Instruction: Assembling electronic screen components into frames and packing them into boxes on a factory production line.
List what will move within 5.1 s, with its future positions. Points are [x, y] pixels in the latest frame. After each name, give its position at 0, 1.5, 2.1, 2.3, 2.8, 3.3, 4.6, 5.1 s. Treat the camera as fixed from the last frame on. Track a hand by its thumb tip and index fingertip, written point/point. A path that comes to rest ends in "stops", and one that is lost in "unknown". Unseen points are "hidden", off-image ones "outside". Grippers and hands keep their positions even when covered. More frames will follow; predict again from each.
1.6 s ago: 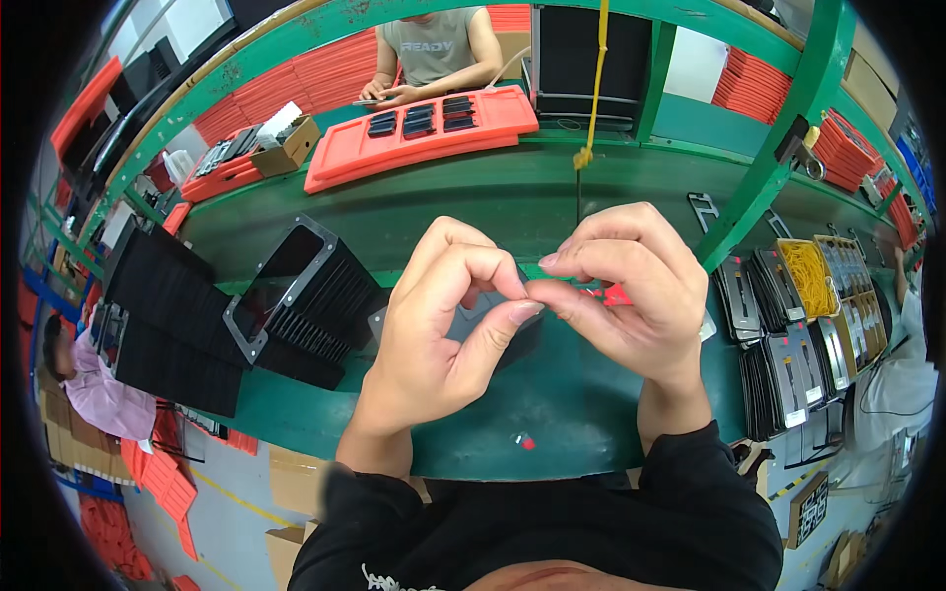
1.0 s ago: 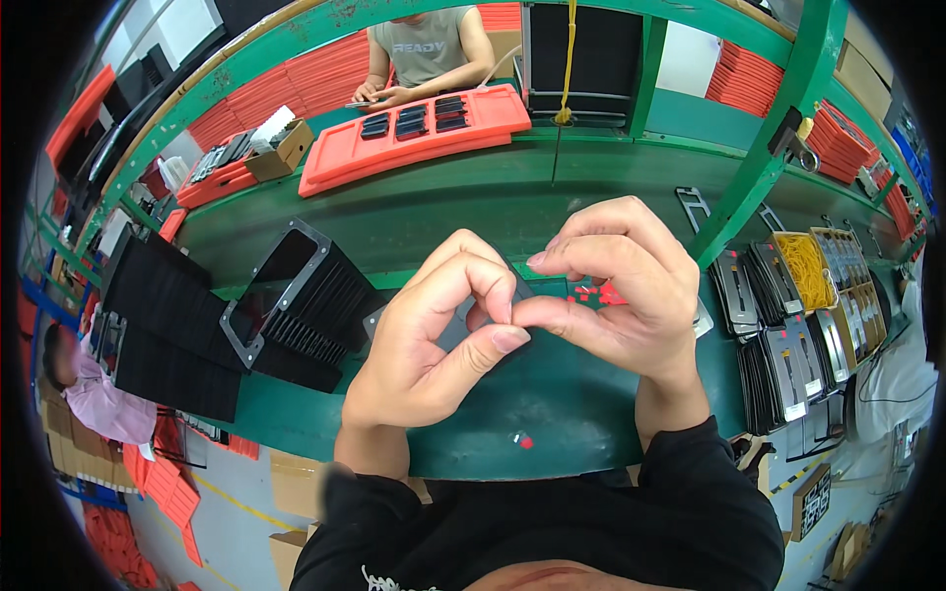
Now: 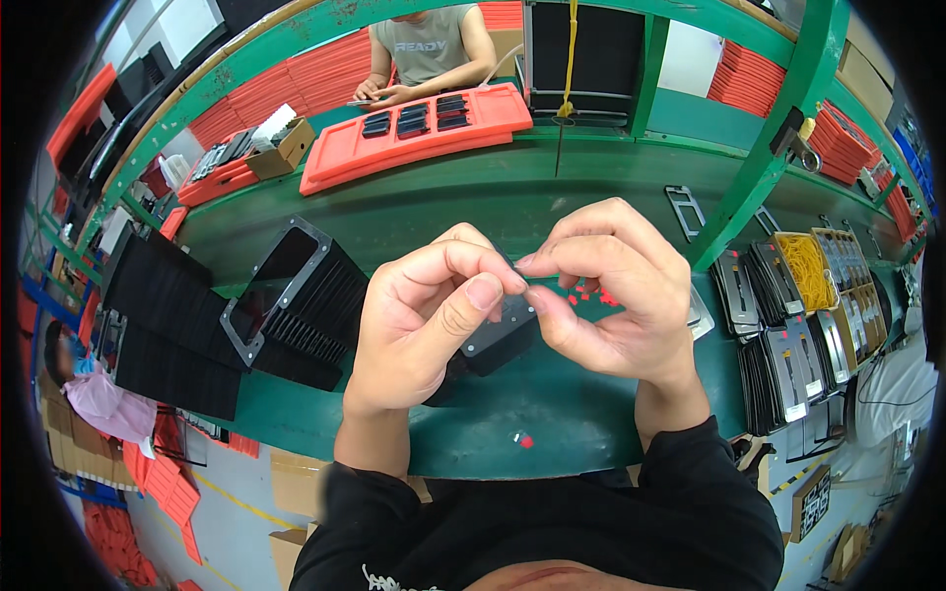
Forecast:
left hand: [493, 289]/[512, 291] [518, 295]/[509, 278] [524, 327]/[511, 315] [525, 322]/[507, 321] [512, 307]/[497, 313] [511, 303]/[497, 302] [492, 282]/[501, 244] [489, 280]/[500, 244]
right hand: [535, 291]/[536, 262] [518, 327]/[542, 290] [509, 357]/[537, 320] [514, 355]/[534, 321] [507, 348]/[524, 320] [504, 343]/[528, 302] [537, 272]/[526, 278] [527, 272]/[507, 258]

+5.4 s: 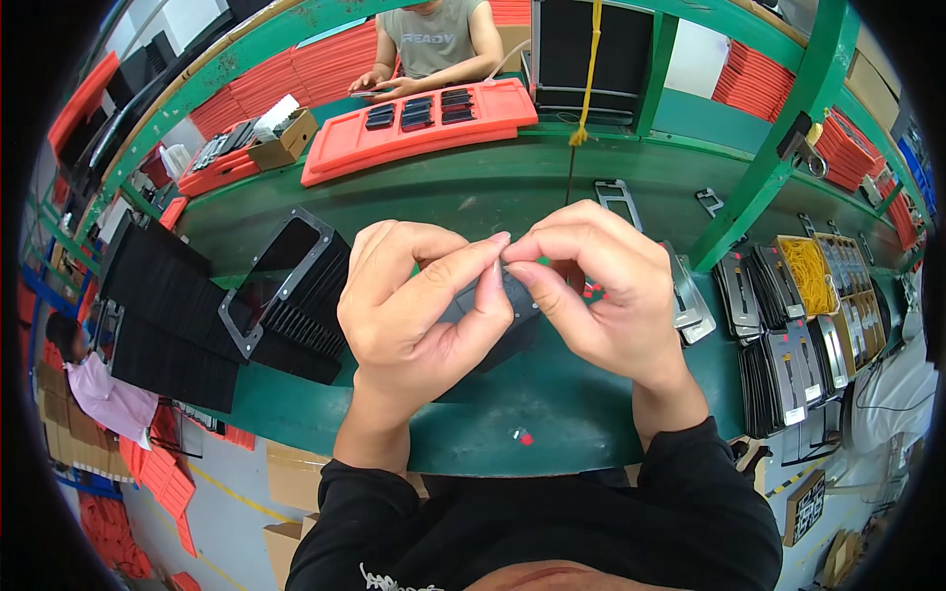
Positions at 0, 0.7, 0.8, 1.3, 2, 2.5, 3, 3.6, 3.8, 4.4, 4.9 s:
silver metal phone frame: [616, 204] [616, 204] [616, 204] [592, 206] [554, 228] [489, 242] [440, 329] [459, 312] [466, 309] stops
black phone screen with flex cable: [680, 288] [680, 288] [680, 288] [680, 288] [680, 288] [680, 288] [680, 288] [680, 288] [671, 282] [663, 275] [651, 261]
left hand: [485, 271]/[498, 238] [470, 261]/[466, 241] [474, 261]/[467, 245] [509, 265]/[502, 224] [417, 279]/[409, 250] [381, 257]/[376, 244] [435, 305]/[406, 259] [430, 330]/[411, 255] [422, 326]/[400, 252] [437, 304]/[408, 242] [468, 341]/[459, 245]
right hand: [517, 273]/[513, 251] [640, 161]/[622, 140] [657, 135]/[640, 122] [592, 209]/[598, 198] [579, 218]/[586, 214] [531, 227]/[541, 220] [467, 312]/[478, 300] [485, 299]/[494, 284] [524, 299]/[521, 291] [651, 250]/[653, 239] [661, 219]/[653, 210]

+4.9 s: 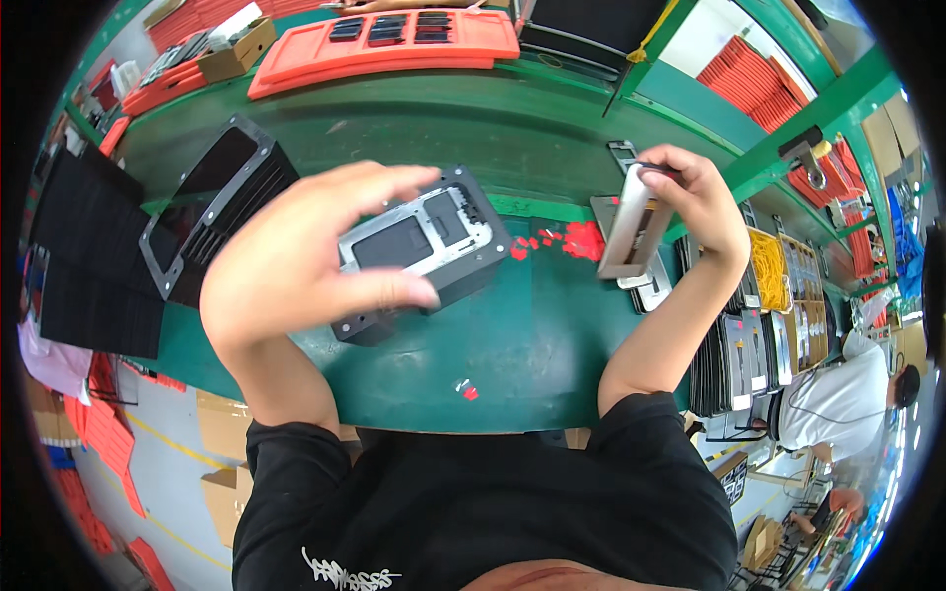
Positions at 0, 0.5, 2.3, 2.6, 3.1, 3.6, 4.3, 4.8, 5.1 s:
black phone screen with flex cable: [636, 222] [499, 215] [504, 147] [469, 116] [379, 205] [411, 218] [414, 246] [407, 244] [407, 250]
metal pry tool on yellow elastic cord: [636, 58] [636, 58] [636, 58] [636, 58] [636, 58] [636, 58] [636, 58] [636, 58] [529, 83]
left hand: [425, 287]/[424, 168] [451, 251]/[492, 187] [302, 172]/[487, 155] [282, 110]/[478, 106] [372, 259]/[334, 168] [407, 261]/[375, 182] [403, 283]/[369, 196] [357, 302]/[338, 227] [354, 301]/[352, 238]
right hand: [644, 180]/[636, 169] [593, 187]/[544, 119] [527, 321]/[489, 199] [525, 329]/[455, 268] [497, 162]/[479, 149] [476, 174]/[454, 156] [459, 226]/[456, 171] [472, 208]/[461, 170] [562, 57]/[512, 75]

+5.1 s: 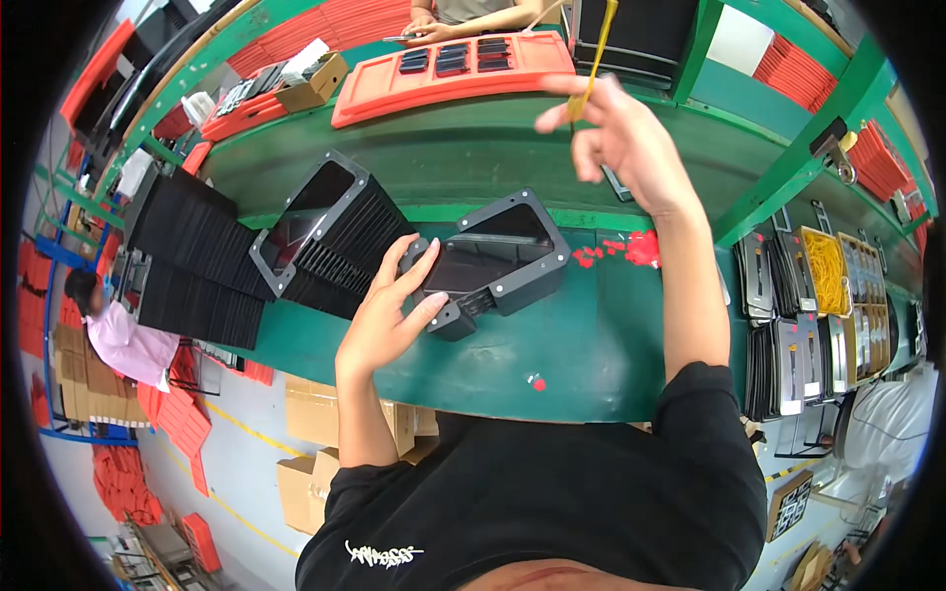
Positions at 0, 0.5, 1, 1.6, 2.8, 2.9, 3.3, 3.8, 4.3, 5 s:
silver metal phone frame: [619, 183] [619, 183] [619, 183] [619, 183] [577, 159] [580, 162] [544, 194] [472, 264] [488, 254] [488, 254]
black phone screen with flex cable: [488, 259] [488, 259] [488, 259] [374, 237] [300, 213] stops
black phone screen with flex cable: [679, 244] [679, 244] [679, 244] [679, 244] [679, 244] [679, 244] [679, 244] [679, 244] [671, 221] [562, 316]
black fixture plate: [488, 263] [488, 263] [484, 261] [380, 241] [302, 217] stops
metal pry tool on yellow elastic cord: [576, 109] [522, 331] [523, 337] [585, 268] [624, 91] stops
protective film with red pull tab: [673, 209] [673, 209] [673, 209] [673, 209] [673, 209] [673, 209] [673, 209] [673, 209] [637, 232] [570, 273]
left hand: [440, 300]/[439, 249] [454, 321]/[447, 251] [453, 324]/[447, 248] [364, 303]/[349, 231] [477, 324]/[414, 239] [484, 319]/[425, 234] [480, 327]/[409, 230] [470, 327]/[426, 250] [427, 334]/[389, 269] [535, 352]/[540, 301]
right hand: [591, 91]/[556, 109] [495, 327]/[518, 336] [502, 324]/[509, 338] [545, 260]/[557, 290] [579, 151]/[578, 146] [585, 150]/[586, 146] [568, 180]/[573, 177] [508, 253]/[519, 248] [649, 233]/[670, 212] [584, 320]/[578, 301]

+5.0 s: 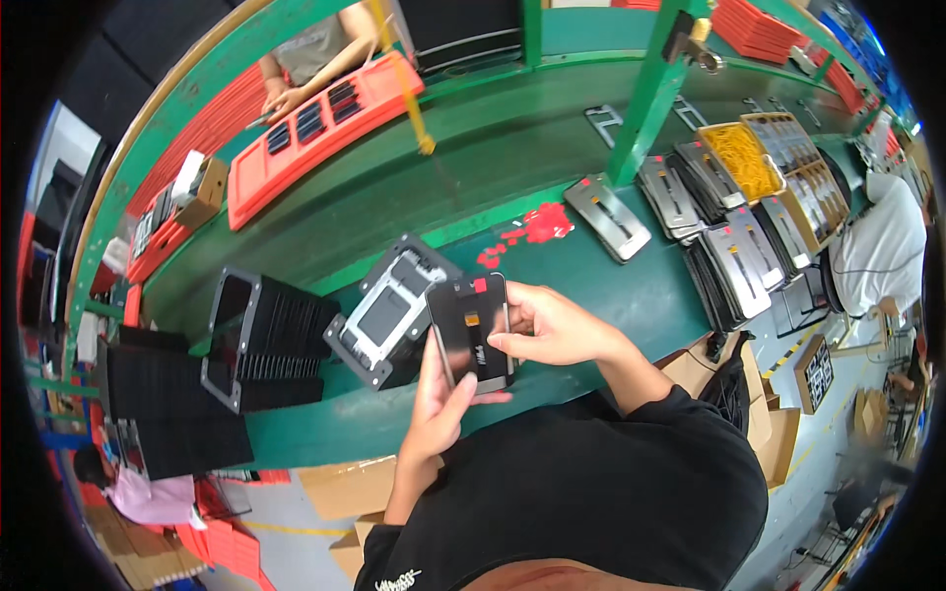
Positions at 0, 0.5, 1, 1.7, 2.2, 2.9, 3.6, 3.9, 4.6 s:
black phone screen with flex cable: [473, 334] [473, 364] [493, 372] [388, 345] [384, 294] [400, 300] [401, 300] [400, 305] [368, 326]
protective film with red pull tab: [479, 284] [481, 315] [546, 215] hidden hidden hidden hidden hidden hidden
left hand: [466, 374]/[456, 324] [464, 387]/[480, 353] [468, 389]/[500, 386] [355, 382]/[401, 326] [392, 326]/[344, 273] [406, 330]/[351, 269] [404, 333]/[351, 274] [372, 351]/[330, 305] [382, 357]/[356, 318]
right hand: [499, 327]/[487, 312] [482, 317]/[478, 315] [536, 221]/[537, 216] [474, 397]/[448, 395] [437, 232]/[433, 215] [423, 270]/[434, 248] [421, 272]/[445, 257] [424, 271]/[450, 264] [384, 291]/[362, 278]

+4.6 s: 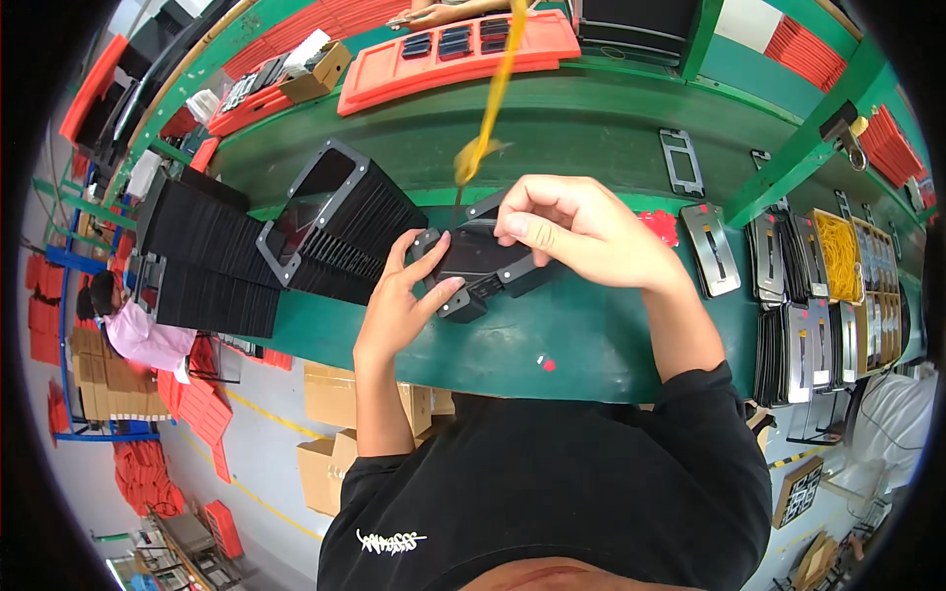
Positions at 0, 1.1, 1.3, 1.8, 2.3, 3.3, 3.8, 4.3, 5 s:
silver metal phone frame: [680, 161] [680, 161] [680, 161] [680, 161] [680, 161] [680, 161] [680, 161] [611, 160] [472, 255]
black phone screen with flex cable: [476, 251] [476, 251] [476, 251] [375, 236] [304, 207] stops
black fixture plate: [477, 257] [477, 257] [485, 249] [377, 241] [307, 211] stops
metal pry tool on yellow elastic cord: [469, 161] [525, 331] [503, 325] [581, 267] [685, 181] [612, 82] stops
left hand: [458, 287]/[448, 239] [472, 321]/[457, 242] [466, 310]/[454, 238] [369, 302]/[349, 233] [276, 271]/[237, 216] [378, 204]/[420, 191] [397, 209]/[444, 229] [412, 208]/[458, 223] [424, 202]/[469, 218]
right hand: [512, 221]/[489, 200] [497, 329]/[503, 326] [480, 306]/[493, 311] [520, 265]/[538, 287] [638, 149]/[634, 114] [705, 113]/[675, 86] [643, 133]/[641, 130] [620, 147]/[625, 143] [508, 253]/[523, 242]

